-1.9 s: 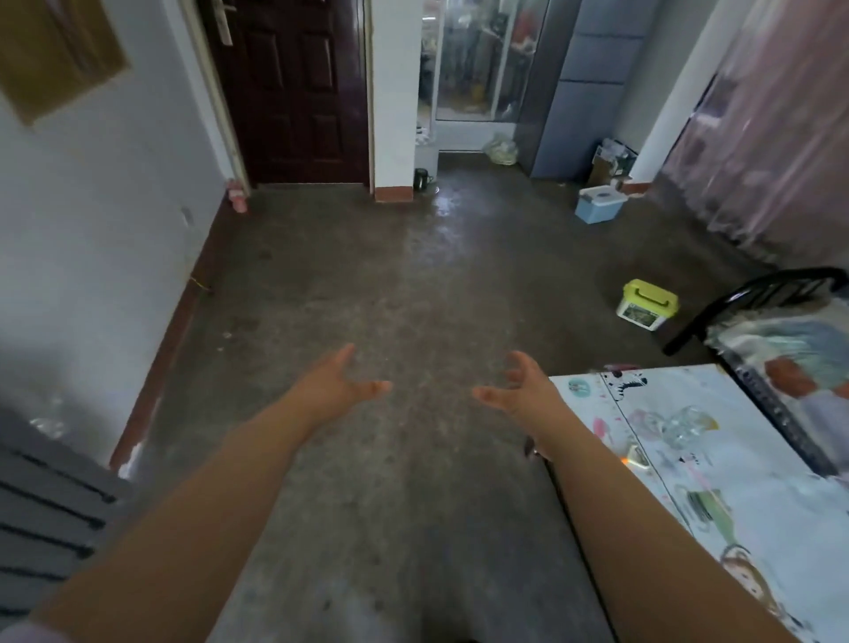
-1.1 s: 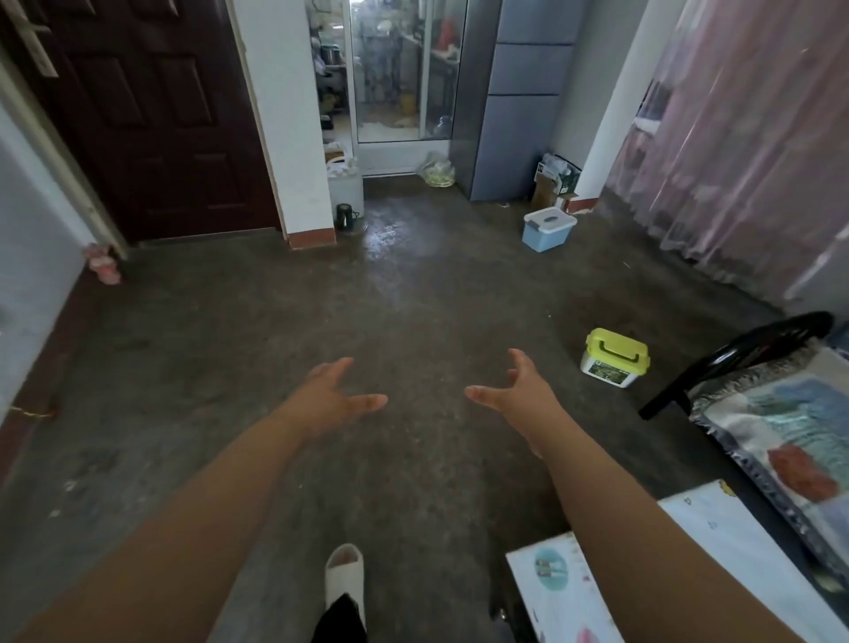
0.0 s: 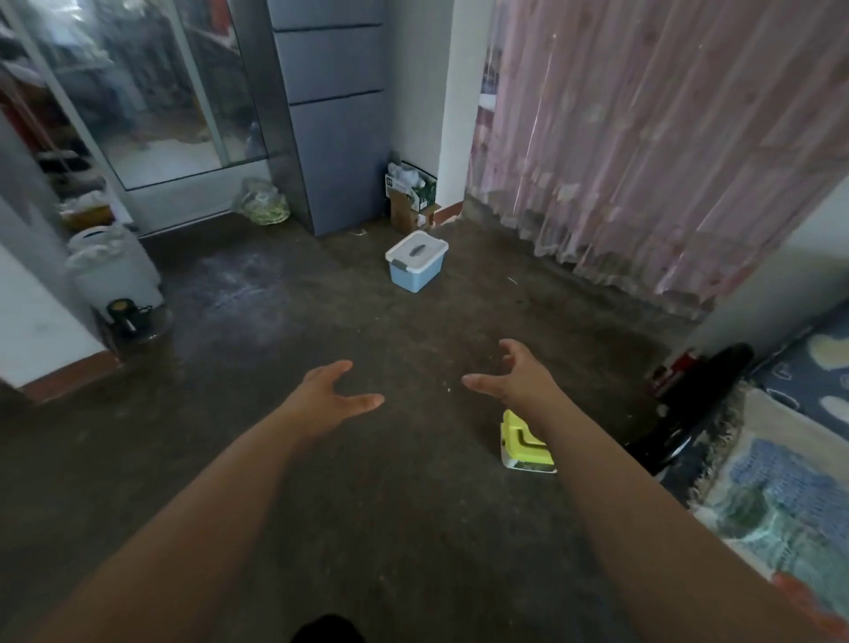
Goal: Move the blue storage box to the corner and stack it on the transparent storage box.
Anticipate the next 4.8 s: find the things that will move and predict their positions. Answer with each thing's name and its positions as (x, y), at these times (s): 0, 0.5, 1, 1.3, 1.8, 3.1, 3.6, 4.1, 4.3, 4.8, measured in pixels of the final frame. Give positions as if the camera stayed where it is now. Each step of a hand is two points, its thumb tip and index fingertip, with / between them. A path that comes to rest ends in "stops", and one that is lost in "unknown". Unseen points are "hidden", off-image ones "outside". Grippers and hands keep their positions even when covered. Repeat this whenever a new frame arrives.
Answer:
blue storage box with white lid: (417, 261) (417, 261) (417, 261) (417, 261) (417, 261) (417, 261) (415, 258) (402, 221) (393, 197) (368, 134)
left hand: (382, 396)/(352, 357) (402, 221)/(378, 210) (454, 173)/(433, 166) (454, 160)/(437, 159) (426, 145)/(408, 150) (411, 252)/(395, 264) (404, 256)/(396, 270) (390, 218)/(382, 231) (381, 192)/(371, 205) (356, 125)/(343, 138)
right hand: (459, 377)/(497, 339) (455, 218)/(484, 211) (494, 159)/(511, 161) (488, 139)/(499, 144) (455, 132)/(463, 139) (424, 236)/(427, 232) (424, 238)/(431, 238) (413, 199)/(418, 199) (407, 174)/(410, 174) (384, 108)/(382, 110)

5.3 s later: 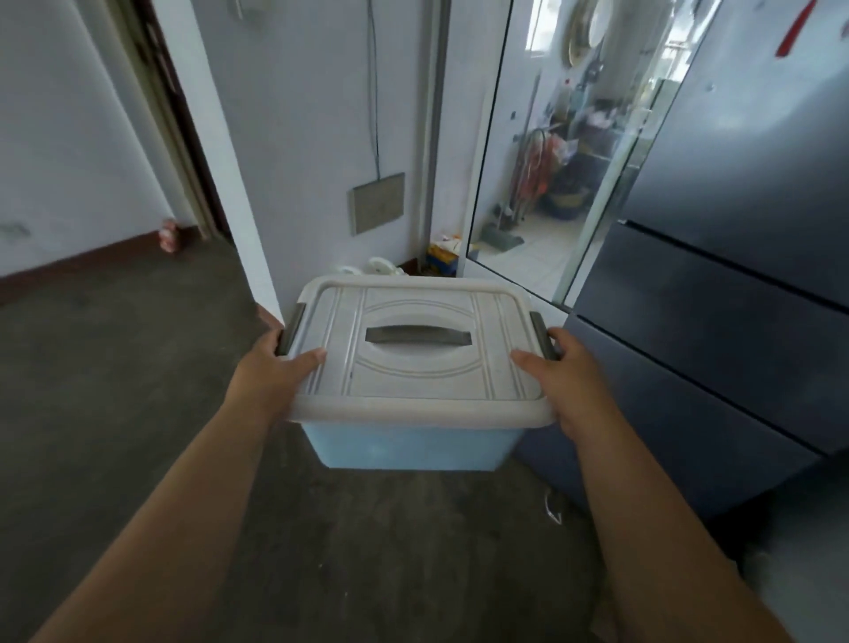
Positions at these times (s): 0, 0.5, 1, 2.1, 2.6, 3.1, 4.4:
blue storage box with white lid: (418, 367) (350, 369) outside outside outside outside hidden
left hand: (321, 346)/(294, 332) (224, 407)/(185, 406) outside outside outside outside unknown
right hand: (511, 349)/(528, 330) (443, 312)/(452, 273) (110, 375)/(132, 317) outside outside outside unknown

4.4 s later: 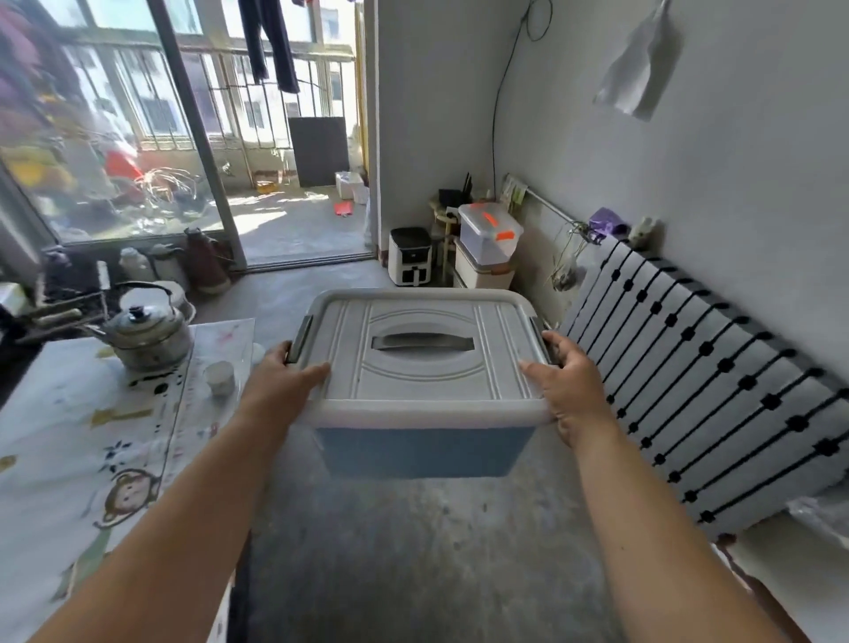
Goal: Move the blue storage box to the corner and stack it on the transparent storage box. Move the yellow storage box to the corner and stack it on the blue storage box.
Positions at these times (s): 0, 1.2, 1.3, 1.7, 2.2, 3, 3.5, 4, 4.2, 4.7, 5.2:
blue storage box with white lid: (422, 377) (384, 168) (390, 157) (409, 140) (448, 127) (494, 154) (494, 172) (494, 179) (493, 178) (488, 167) (488, 167)
left hand: (331, 364)/(313, 346) (346, 157)/(340, 154) (354, 145)/(348, 141) (378, 134)/(374, 133) (426, 121)/(426, 118) (476, 154)/(482, 151) (477, 171)/(484, 168) (475, 177)/(483, 174) (474, 177)/(482, 171) (484, 164)/(494, 161) (489, 166)/(505, 171)
right hand: (519, 357)/(541, 329) (424, 161)/(437, 155) (429, 151)/(440, 145) (444, 135)/(455, 133) (475, 131)/(486, 133) (508, 166)/(520, 166) (500, 186)/(514, 188) (497, 193)/(515, 196) (496, 191)/(513, 193) (496, 175)/(508, 180) (484, 177)/(493, 183)

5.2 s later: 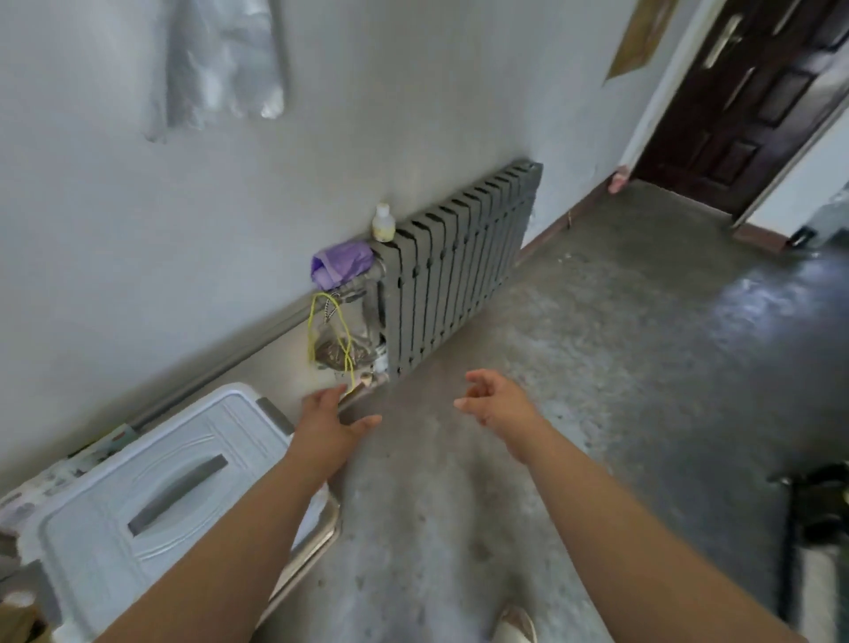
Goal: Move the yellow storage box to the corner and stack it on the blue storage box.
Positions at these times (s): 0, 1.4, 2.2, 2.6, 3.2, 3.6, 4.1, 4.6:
left hand: (377, 417)/(346, 386) (817, 249)/(795, 242) outside outside outside outside outside outside
right hand: (453, 407)/(461, 383) outside outside outside outside outside outside outside

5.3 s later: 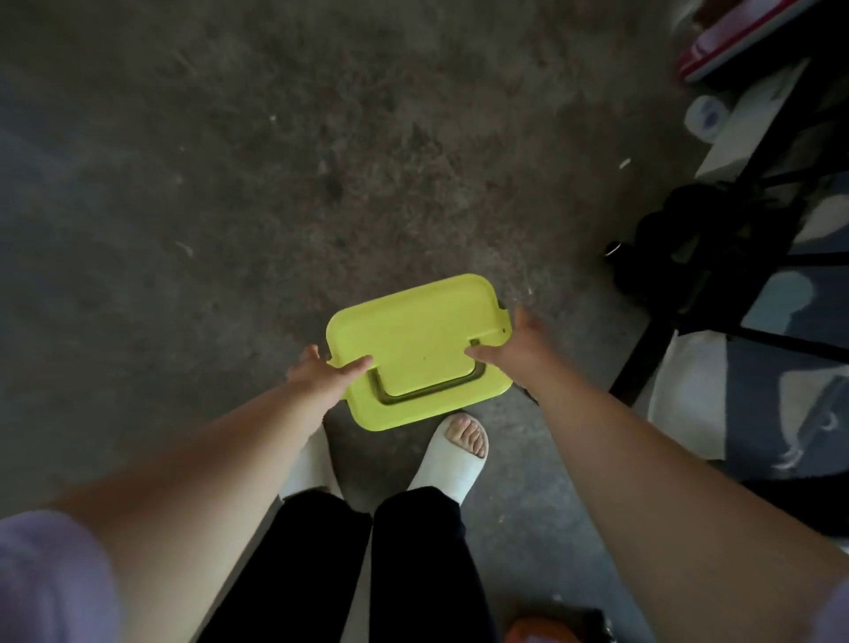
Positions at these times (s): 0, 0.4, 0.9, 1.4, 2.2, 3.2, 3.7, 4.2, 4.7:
yellow-lidded storage box: (419, 351) (417, 348) (360, 311) hidden hidden hidden hidden hidden hidden
left hand: (374, 353)/(313, 347) (370, 344)/(343, 355) (237, 275)/(214, 294) unknown
right hand: (464, 348)/(518, 305) (455, 330)/(494, 298) (443, 277)/(519, 234) unknown

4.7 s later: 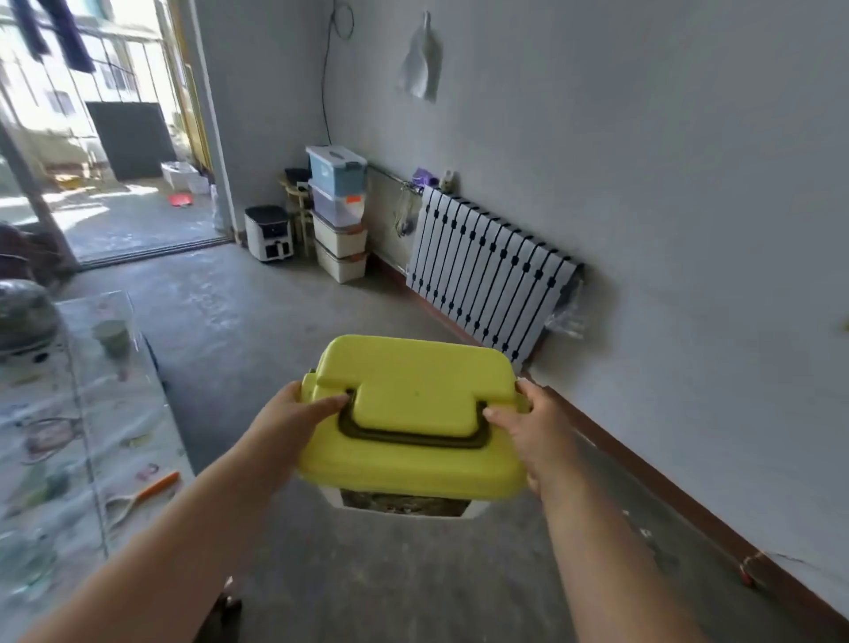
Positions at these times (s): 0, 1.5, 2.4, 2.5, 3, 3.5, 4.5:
yellow-lidded storage box: (414, 422) (209, 172) (204, 119) (204, 112) (247, 104) (298, 102) (330, 124)
left hand: (352, 396)/(335, 390) (171, 159)/(145, 162) (178, 109)/(165, 114) (180, 104)/(168, 107) (230, 94)/(228, 94) (284, 93)/(282, 95) (321, 118)/(326, 121)
right hand: (484, 409)/(510, 378) (251, 160)/(257, 153) (229, 109)/(237, 108) (227, 102)/(236, 102) (270, 101)/(279, 103) (316, 99)/(322, 99) (338, 121)/(350, 126)

